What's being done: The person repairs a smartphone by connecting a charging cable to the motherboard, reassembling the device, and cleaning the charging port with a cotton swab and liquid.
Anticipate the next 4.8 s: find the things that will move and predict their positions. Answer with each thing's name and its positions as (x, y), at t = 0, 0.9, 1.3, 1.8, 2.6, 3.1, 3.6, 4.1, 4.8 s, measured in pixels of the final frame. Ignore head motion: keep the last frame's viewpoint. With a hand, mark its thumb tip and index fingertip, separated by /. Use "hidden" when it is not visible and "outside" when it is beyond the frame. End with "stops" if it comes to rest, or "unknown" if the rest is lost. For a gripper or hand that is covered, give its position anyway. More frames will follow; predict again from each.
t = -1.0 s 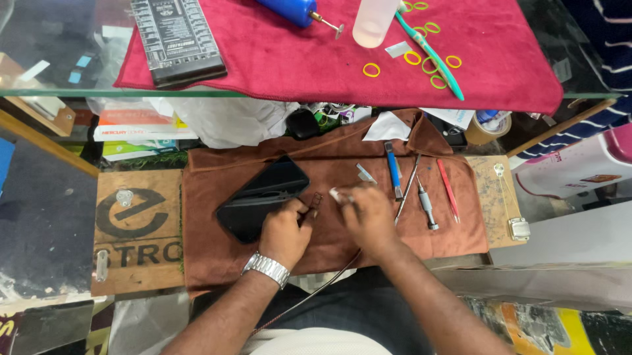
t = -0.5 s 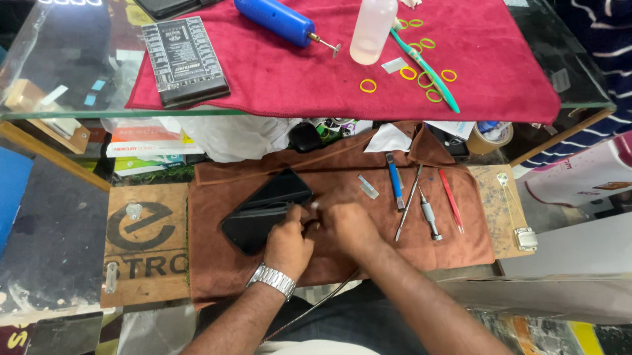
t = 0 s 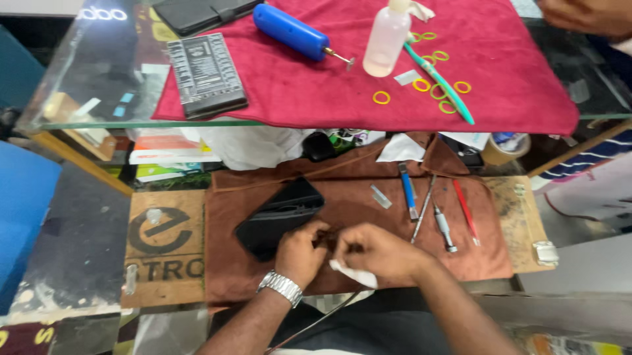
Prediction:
black smartphone: (279, 217) (279, 217) (279, 217) (292, 205) (290, 201) (286, 200) (284, 201) (287, 202) (299, 204)
small dark SIM tray: (326, 240) (329, 235) (346, 216) (351, 221) (329, 230) hidden hidden hidden hidden
left hand: (326, 242)/(326, 227) (330, 241)/(327, 236) (308, 249)/(301, 222) (315, 226)/(284, 203) (314, 217)/(286, 201) (314, 218)/(284, 202) (312, 218)/(285, 203) (304, 215)/(283, 200) (302, 203)/(300, 208)
right hand: (347, 259)/(342, 259) (335, 231)/(332, 224) (347, 214)/(346, 196) (356, 217)/(354, 209) (337, 229)/(335, 225) (324, 240)/(329, 215) (323, 241)/(325, 234) (374, 239)/(382, 236) (316, 295)/(316, 297)

